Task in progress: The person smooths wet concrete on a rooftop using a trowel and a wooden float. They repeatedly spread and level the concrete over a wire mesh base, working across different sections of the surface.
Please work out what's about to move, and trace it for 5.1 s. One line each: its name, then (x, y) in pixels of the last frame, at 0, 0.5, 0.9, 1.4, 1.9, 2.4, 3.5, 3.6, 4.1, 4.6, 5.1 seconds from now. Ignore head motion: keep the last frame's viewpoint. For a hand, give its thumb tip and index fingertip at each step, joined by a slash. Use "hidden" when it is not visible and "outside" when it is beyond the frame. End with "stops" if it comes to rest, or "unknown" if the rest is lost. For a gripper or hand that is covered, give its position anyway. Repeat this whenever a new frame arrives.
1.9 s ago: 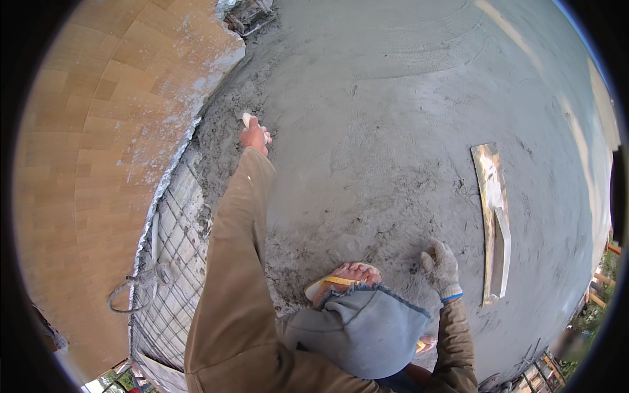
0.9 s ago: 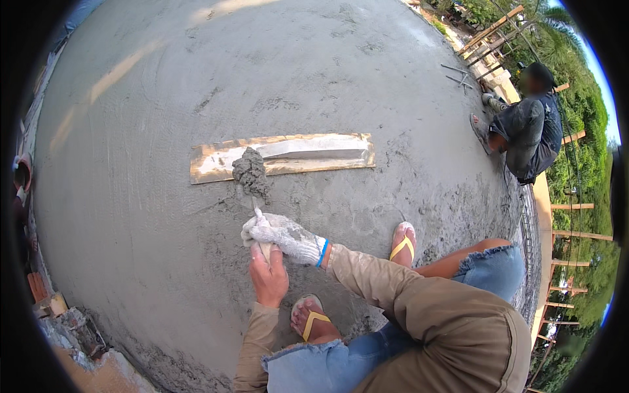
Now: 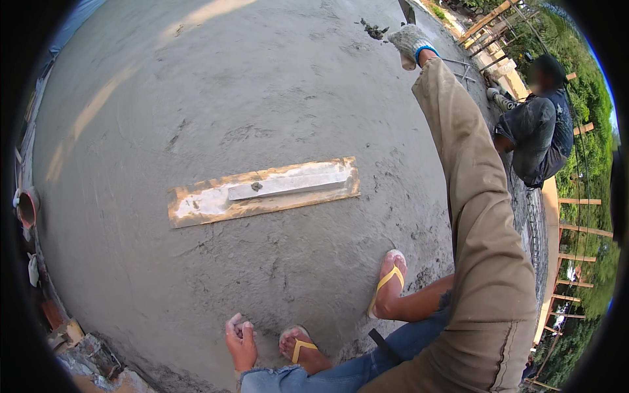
pointed steel trowel with wooden handle: (409, 25) (239, 179) (237, 244) (185, 267) (171, 265) (181, 275) (196, 276) (201, 262) (194, 280) (201, 291) (200, 287)
long wooden float: (265, 191) (265, 191) (265, 191) (255, 194) (345, 111) (358, 70) (317, 66) (307, 71) (376, 73) (311, 76) (298, 95)
left hand: (247, 323)/(239, 315) (286, 267)/(282, 237) (270, 274)/(272, 268) (209, 290)/(216, 284) (197, 289)/(198, 285) (213, 304)/(212, 300) (222, 304)/(218, 303) (227, 294)/(222, 290) (219, 309)/(215, 305) (230, 321)/(226, 318) (233, 316)/(228, 310)
right hand: (394, 41)/(394, 37) (252, 246)/(237, 222) (323, 234)/(321, 208) (279, 203)/(273, 177) (361, 131)/(369, 116) (360, 73)/(369, 59) (319, 62)/(330, 46) (311, 69)/(318, 50) (377, 77)/(387, 62) (312, 75)/(321, 55) (319, 103)/(312, 82)

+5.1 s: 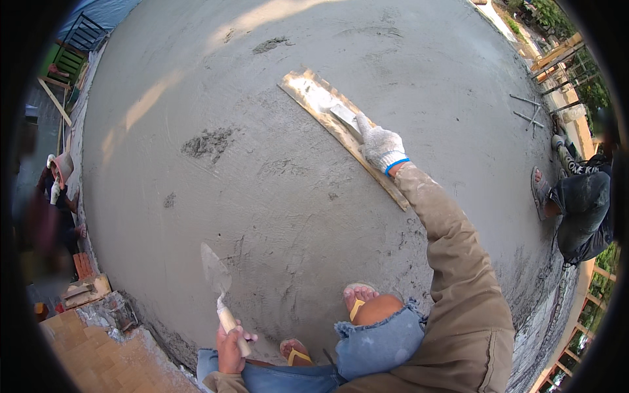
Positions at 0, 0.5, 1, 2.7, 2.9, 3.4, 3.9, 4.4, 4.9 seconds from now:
pointed steel trowel with wooden handle: (220, 300) (225, 327) (226, 350) (202, 365) (198, 356) (191, 371) (185, 374) (184, 358) (190, 315)
long wooden float: (349, 128) (405, 103) (261, 95) (204, 236) (225, 235) (317, 131) (188, 240) (224, 233) (380, 124)
left hand: (239, 328)/(237, 321) (245, 355)/(244, 349) (247, 369)/(251, 367) (226, 390)/(228, 379) (220, 379)/(223, 368) outside/(215, 383) outside/(205, 385) (200, 375)/(204, 367) (199, 330)/(205, 327)
right hand: (368, 143)/(363, 117) (403, 103)/(424, 86) (258, 95)/(262, 70) (210, 237)/(194, 219) (235, 230)/(218, 220) (317, 138)/(326, 103) (190, 239)/(180, 223) (226, 235)/(212, 225) (380, 133)/(394, 107)

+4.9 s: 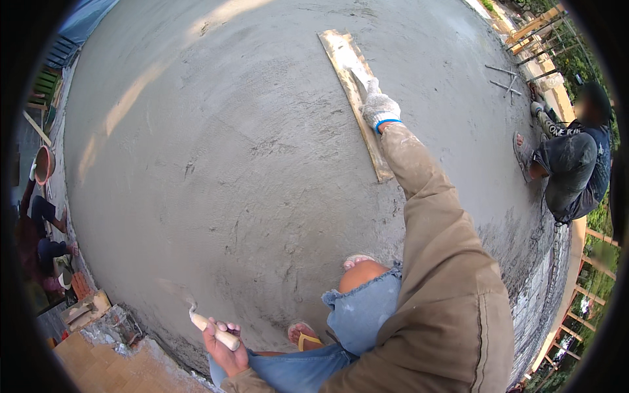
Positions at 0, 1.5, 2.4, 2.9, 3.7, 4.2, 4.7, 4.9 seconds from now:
pointed steel trowel with wooden handle: (193, 310) (201, 327) (215, 303) (219, 300) outside outside (244, 376) (254, 375)
long wooden float: (361, 98) (234, 231) (469, 194) (458, 161) (180, 170) (200, 292) (217, 198) (216, 185)
left hand: (204, 324)/(210, 321) (228, 344)/(228, 335) (228, 325)/(234, 319) (242, 320)/(242, 314) outside outside (250, 370)/(255, 369) (259, 368)/(263, 368)
right hand: (361, 107)/(373, 81) (237, 232)/(216, 222) (461, 202)/(486, 193) (454, 162)/(476, 158) (176, 173)/(173, 153) (206, 283)/(192, 277) (237, 198)/(215, 177) (224, 190)/(207, 163)

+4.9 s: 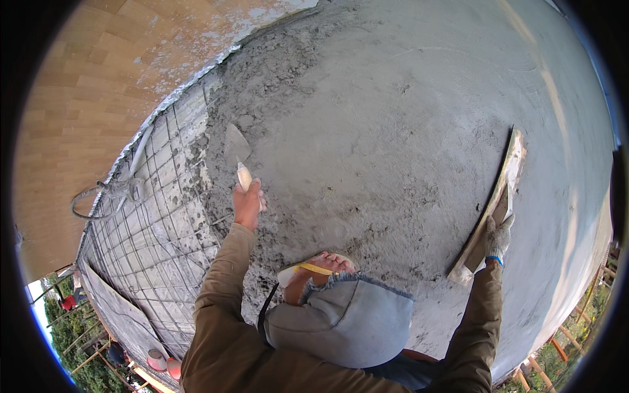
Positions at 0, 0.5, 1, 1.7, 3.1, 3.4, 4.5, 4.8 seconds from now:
pointed steel trowel with wooden handle: (241, 163) (265, 136) (303, 71) (318, 65) (432, 164) (501, 210) (552, 293) (567, 279)
long wooden float: (494, 208) (469, 175) (466, 173) (466, 171) (463, 264) (471, 304) (418, 365) (417, 364)
left hand: (258, 178)/(255, 182) (281, 148)/(277, 152) (320, 83)/(315, 87) (330, 78)/(325, 80) (408, 193)/(407, 188) (476, 231)/(471, 227) (545, 299)/(539, 295) (559, 286)/(555, 282)
right hand: (491, 218)/(514, 213) (465, 193)/(491, 180) (462, 193)/(489, 182) (461, 193)/(487, 183) (462, 286)/(473, 271) (456, 321)/(468, 319) (404, 370)/(406, 378) (403, 369)/(406, 376)

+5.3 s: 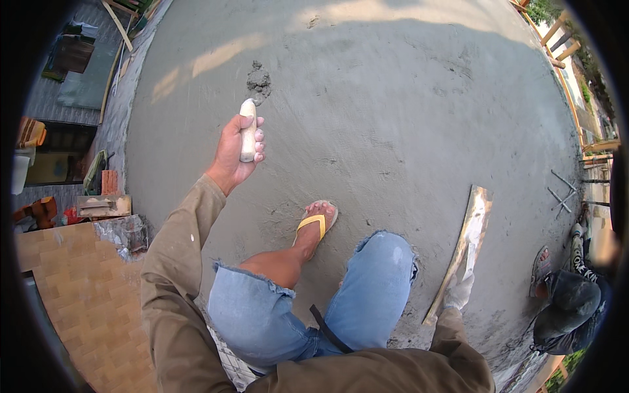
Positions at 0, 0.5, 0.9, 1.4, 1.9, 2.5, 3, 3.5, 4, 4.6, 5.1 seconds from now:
pointed steel trowel with wooden handle: (250, 101) (277, 39) (294, 19) (249, 128) (208, 186) (210, 172) (207, 173) (210, 160) (202, 183) (206, 175) (210, 167)
long wooden float: (465, 255) (470, 248) (476, 257) (406, 100) (320, 49) (393, 48) (295, 57) (307, 59) (405, 60) (254, 92) (266, 160)
left hand: (250, 117)/(260, 120) (289, 47)/(288, 50) (302, 36)/(294, 33) (254, 143)/(257, 142) (215, 196)/(218, 196) (213, 185)/(217, 184) (211, 185)/(215, 184) (213, 173)/(218, 170) (207, 195)/(211, 193) unknown
right hand: (455, 276)/(471, 271) (450, 286)/(461, 289) (452, 297)/(462, 302) (420, 130)/(439, 115) (322, 53)/(332, 35) (385, 50)/(402, 35) (295, 61)/(303, 42) (316, 63)/(314, 47) (397, 58)/(417, 45) (261, 98)/(259, 77) (277, 159)/(260, 152)

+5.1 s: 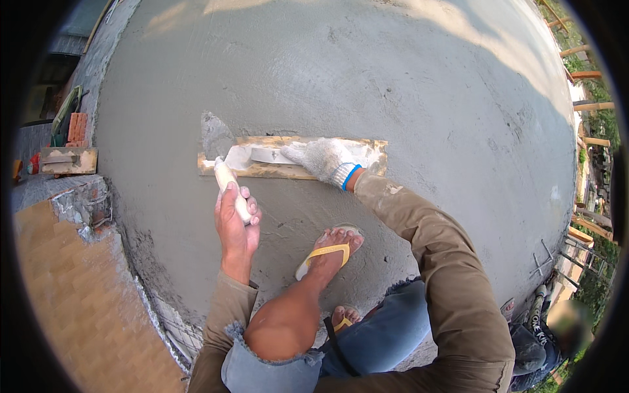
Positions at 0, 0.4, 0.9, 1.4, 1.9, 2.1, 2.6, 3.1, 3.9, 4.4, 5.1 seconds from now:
pointed steel trowel with wooden handle: (218, 162) (215, 177) (195, 215) (180, 238) (184, 219) (198, 213) (179, 270) (201, 373) (147, 319) (145, 316) (171, 354)
long wooden float: (293, 158) (443, 129) (423, 84) (242, 92) (253, 198) (297, 154) (456, 151) (300, 165) (324, 167) (233, 173) (230, 253)
left hand: (230, 185)/(234, 175) (224, 199)/(229, 189) (203, 226)/(208, 220) (190, 248)/(194, 242) (194, 230)/(199, 224) (207, 226)/(212, 218) (193, 283)/(195, 275) (207, 373)/(208, 369) (159, 336)/(161, 324) (154, 326)/(159, 316) (176, 355)/(183, 353)
right hand: (307, 161)/(287, 146) (448, 155)/(467, 133) (421, 98)/(446, 78) (248, 96)/(247, 66) (262, 195)/(240, 187) (321, 169)/(309, 146) (447, 164)/(476, 146) (321, 182)/(322, 142) (357, 191)/(357, 156) (248, 184)/(239, 151) (254, 266)/(238, 236)

